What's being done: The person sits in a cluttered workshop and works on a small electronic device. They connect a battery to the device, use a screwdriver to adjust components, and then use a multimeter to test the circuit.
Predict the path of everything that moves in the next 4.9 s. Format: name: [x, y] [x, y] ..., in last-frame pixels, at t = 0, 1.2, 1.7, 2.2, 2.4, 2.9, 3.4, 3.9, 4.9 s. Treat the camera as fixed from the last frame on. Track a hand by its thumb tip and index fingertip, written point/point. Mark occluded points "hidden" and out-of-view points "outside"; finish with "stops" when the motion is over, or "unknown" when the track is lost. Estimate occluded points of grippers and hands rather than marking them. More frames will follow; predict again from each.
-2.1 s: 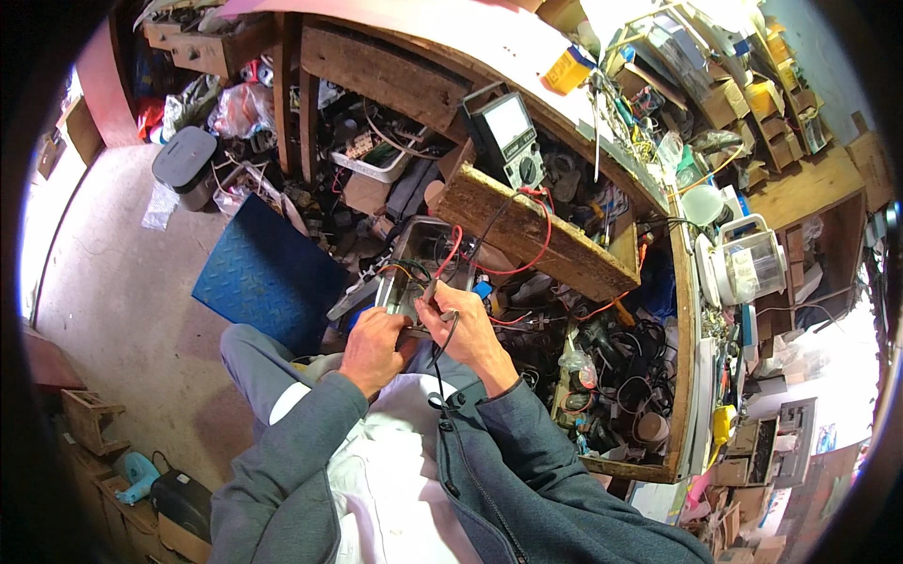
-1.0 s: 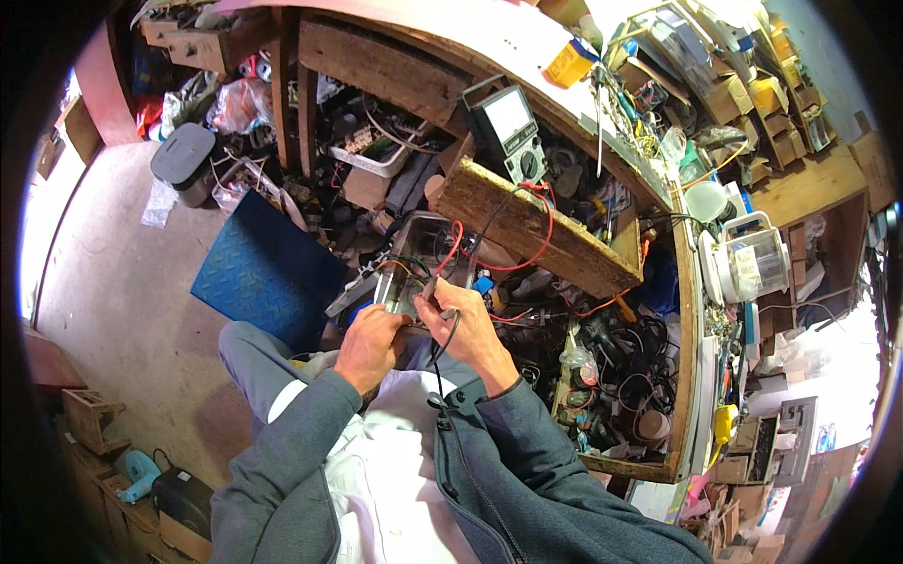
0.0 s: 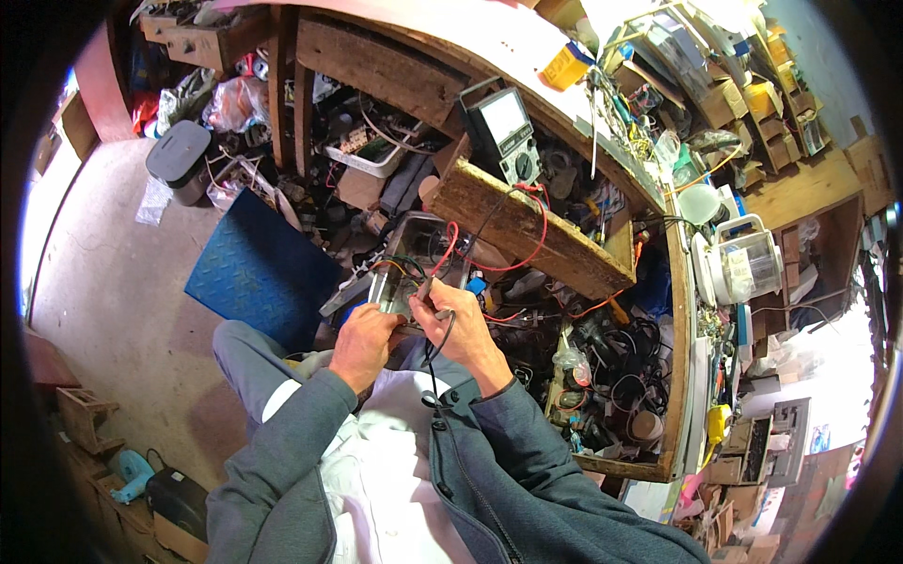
red and black multimeter test probes: [423, 292] [424, 291] [425, 292] [425, 292] [426, 291] [429, 293] [448, 285] [553, 269] [597, 212]
left hand: [398, 336]/[400, 323] [402, 337]/[400, 323] [398, 332]/[401, 323] [406, 337]/[404, 323] [408, 337]/[405, 322] [400, 335]/[403, 322] [400, 336]/[404, 320] [398, 334]/[405, 320] [384, 326]/[396, 309]
right hand: [415, 303]/[427, 299] [414, 302]/[428, 300] [415, 301]/[427, 300] [415, 302]/[429, 301] [415, 301]/[428, 301] [418, 302]/[425, 301] [430, 291]/[438, 294] [550, 247]/[545, 245] [599, 212]/[598, 198]

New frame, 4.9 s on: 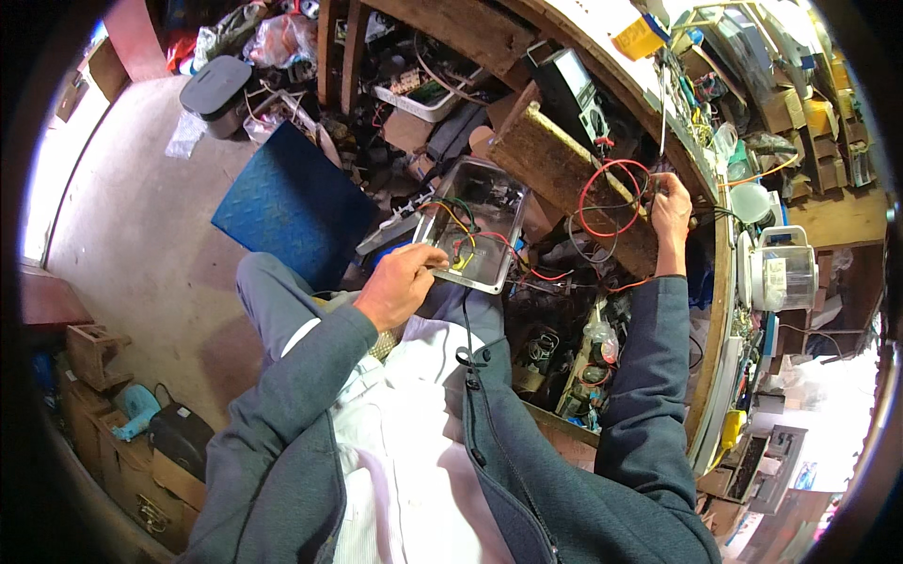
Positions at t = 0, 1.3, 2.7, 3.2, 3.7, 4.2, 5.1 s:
left hand: [425, 270]/[440, 255] [443, 261]/[429, 261] [451, 252]/[444, 249] [441, 263]/[440, 256] stops

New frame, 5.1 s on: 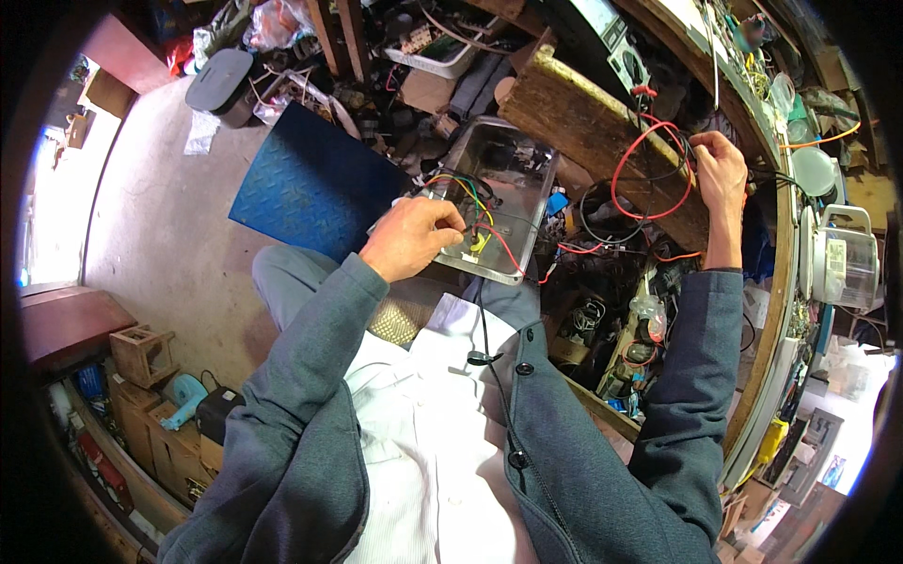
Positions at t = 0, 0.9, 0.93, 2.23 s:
left hand: [457, 237]/[456, 230] [459, 235]/[460, 220] [460, 234]/[460, 220] [469, 230]/[470, 212]
right hand: [701, 146]/[695, 137] [675, 151]/[672, 135] stops

